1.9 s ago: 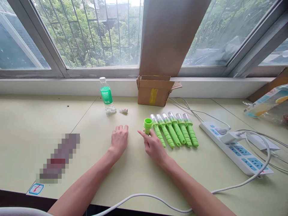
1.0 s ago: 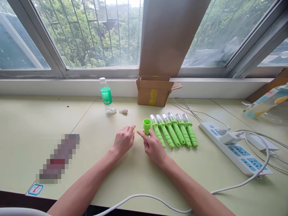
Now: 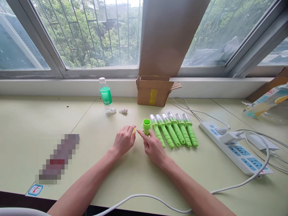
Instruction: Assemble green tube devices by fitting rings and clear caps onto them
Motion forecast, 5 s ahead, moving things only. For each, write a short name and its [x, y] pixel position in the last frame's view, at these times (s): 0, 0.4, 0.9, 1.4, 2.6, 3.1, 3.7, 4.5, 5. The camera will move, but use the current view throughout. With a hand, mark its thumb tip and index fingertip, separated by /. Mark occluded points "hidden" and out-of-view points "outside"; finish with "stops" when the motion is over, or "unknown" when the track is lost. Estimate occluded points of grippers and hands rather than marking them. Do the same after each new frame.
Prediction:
green tube without cap: [147, 129] [145, 131] [140, 134] [141, 136] stops
small yellow ring: [135, 130] [130, 125] [130, 126] [131, 127] stops
left hand: [134, 133]/[137, 129] [132, 127]/[131, 124] [130, 125]/[129, 123] [134, 128]/[132, 126] [136, 131]/[132, 132] [137, 135]/[132, 131] [137, 134]/[133, 131] [135, 131]/[132, 131] [135, 132]/[132, 130]
right hand: [147, 141]/[137, 130] [147, 140]/[147, 123] [148, 144]/[139, 131] stops

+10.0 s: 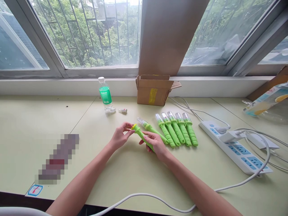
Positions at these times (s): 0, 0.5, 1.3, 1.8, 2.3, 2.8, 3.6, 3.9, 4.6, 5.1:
left hand: [135, 131]/[133, 128] [135, 131]/[133, 130] [138, 134]/[133, 130] stops
right hand: [144, 136]/[138, 132] [141, 139]/[141, 135] [143, 136]/[140, 138] [142, 137]/[142, 137] [142, 137]/[141, 138] [143, 135]/[140, 139] [141, 137]/[141, 140] [142, 136]/[141, 141] [144, 134]/[142, 141] [141, 139]/[143, 139]

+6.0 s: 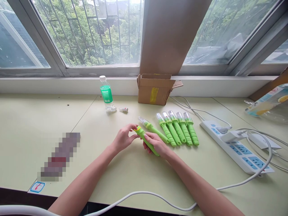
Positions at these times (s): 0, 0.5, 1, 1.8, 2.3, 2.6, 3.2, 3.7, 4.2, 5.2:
right hand: [144, 135]/[142, 141] [143, 138]/[142, 139] [143, 136]/[142, 141] [141, 140]/[145, 139] [142, 137]/[142, 143] [142, 136]/[141, 143] [140, 141]/[143, 140] [142, 136]/[140, 141] stops

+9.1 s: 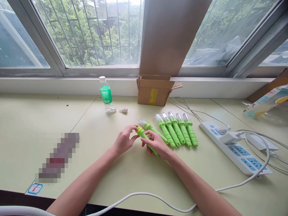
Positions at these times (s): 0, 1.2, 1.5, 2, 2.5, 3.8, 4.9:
right hand: [142, 139]/[143, 138] [143, 136]/[143, 144] [142, 138]/[145, 142] [142, 137]/[143, 145] [141, 139]/[145, 139] [142, 136]/[141, 142] [144, 134]/[142, 143]

